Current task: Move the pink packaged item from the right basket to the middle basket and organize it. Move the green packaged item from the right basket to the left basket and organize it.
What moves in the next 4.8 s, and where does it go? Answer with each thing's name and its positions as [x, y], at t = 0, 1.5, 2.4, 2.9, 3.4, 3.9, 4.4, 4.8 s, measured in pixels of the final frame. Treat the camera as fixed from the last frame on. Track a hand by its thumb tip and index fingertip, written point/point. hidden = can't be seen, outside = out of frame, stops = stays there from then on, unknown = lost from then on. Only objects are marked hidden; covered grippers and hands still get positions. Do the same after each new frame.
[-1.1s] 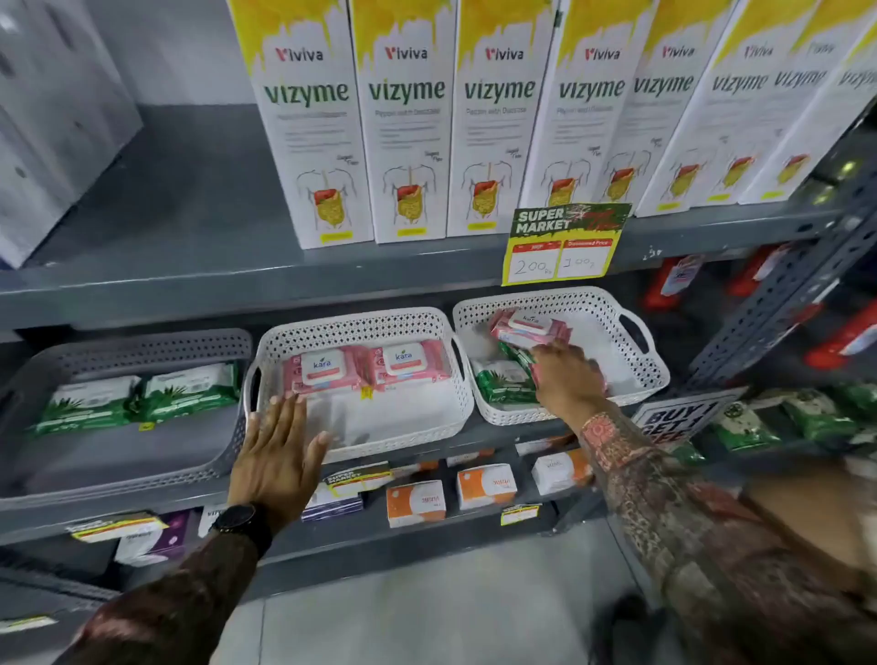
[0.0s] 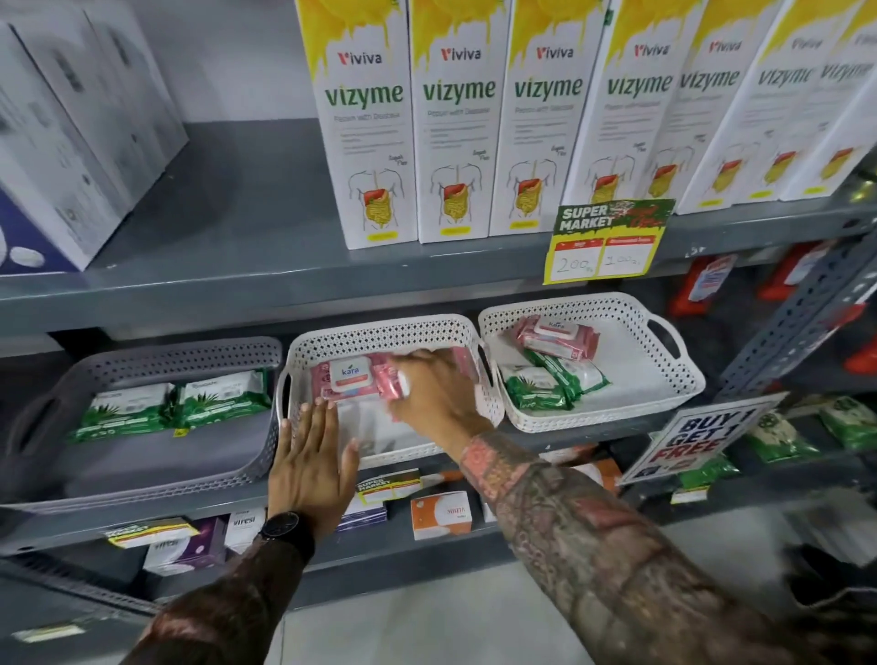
pink Kara wipes pack: [408, 378] [389, 403] stops
pink Kara wipes pack: [556, 337] [539, 316] [452, 393] stops
green aloe wipes pack: [534, 388] [534, 388] [534, 388] [519, 359] [193, 388] [127, 433] [141, 440] [141, 440]
green aloe wipes pack: [569, 372] [569, 372] [569, 372] [569, 372] [569, 372] [569, 372] [569, 372] [550, 355]
left hand: [351, 443]/[326, 405] [416, 423]/[390, 386] [415, 424]/[389, 386] [407, 411]/[378, 373] [97, 461]/[77, 435] [81, 482]/[57, 448] [297, 412]/[280, 372] [402, 420]/[381, 382]
right hand: [391, 404]/[392, 354] [546, 337]/[562, 299] [516, 374]/[506, 331] [516, 392]/[520, 335] [199, 424]/[198, 352] [134, 467]/[121, 399] [363, 361]/[374, 310] [541, 370]/[561, 340]

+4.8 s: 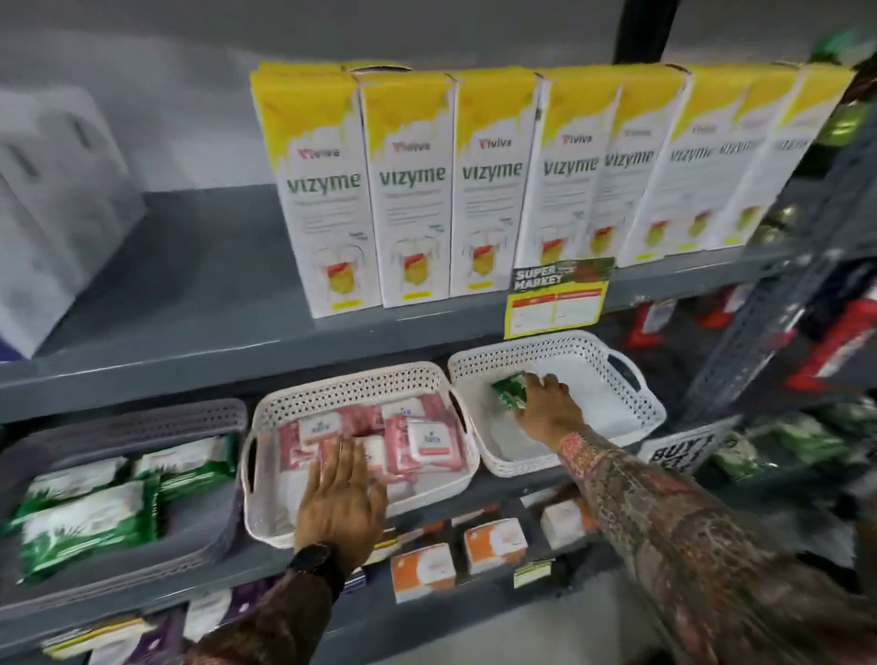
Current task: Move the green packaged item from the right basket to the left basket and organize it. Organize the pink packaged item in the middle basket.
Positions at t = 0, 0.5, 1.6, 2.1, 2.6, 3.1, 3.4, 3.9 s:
green aloe wipes pack: [89, 525] [89, 525] [89, 525] [91, 518] [49, 549] [58, 555] [35, 562] [35, 562]
green aloe wipes pack: [521, 395] [518, 399] [188, 497] [186, 500] [158, 523] [166, 532] stops
left hand: [377, 478]/[354, 439] [380, 475]/[355, 437] [36, 580]/[12, 538] [59, 568]/[78, 501] [46, 517]/[60, 485] [90, 507]/[93, 467] [74, 501]/[78, 465] [344, 491]/[348, 435]
right hand: [513, 412]/[529, 381] [521, 421]/[535, 389] [190, 527]/[166, 483] [197, 515]/[164, 481] [96, 522]/[143, 469] [115, 515]/[154, 460] [129, 500]/[154, 442] [413, 479]/[405, 423]

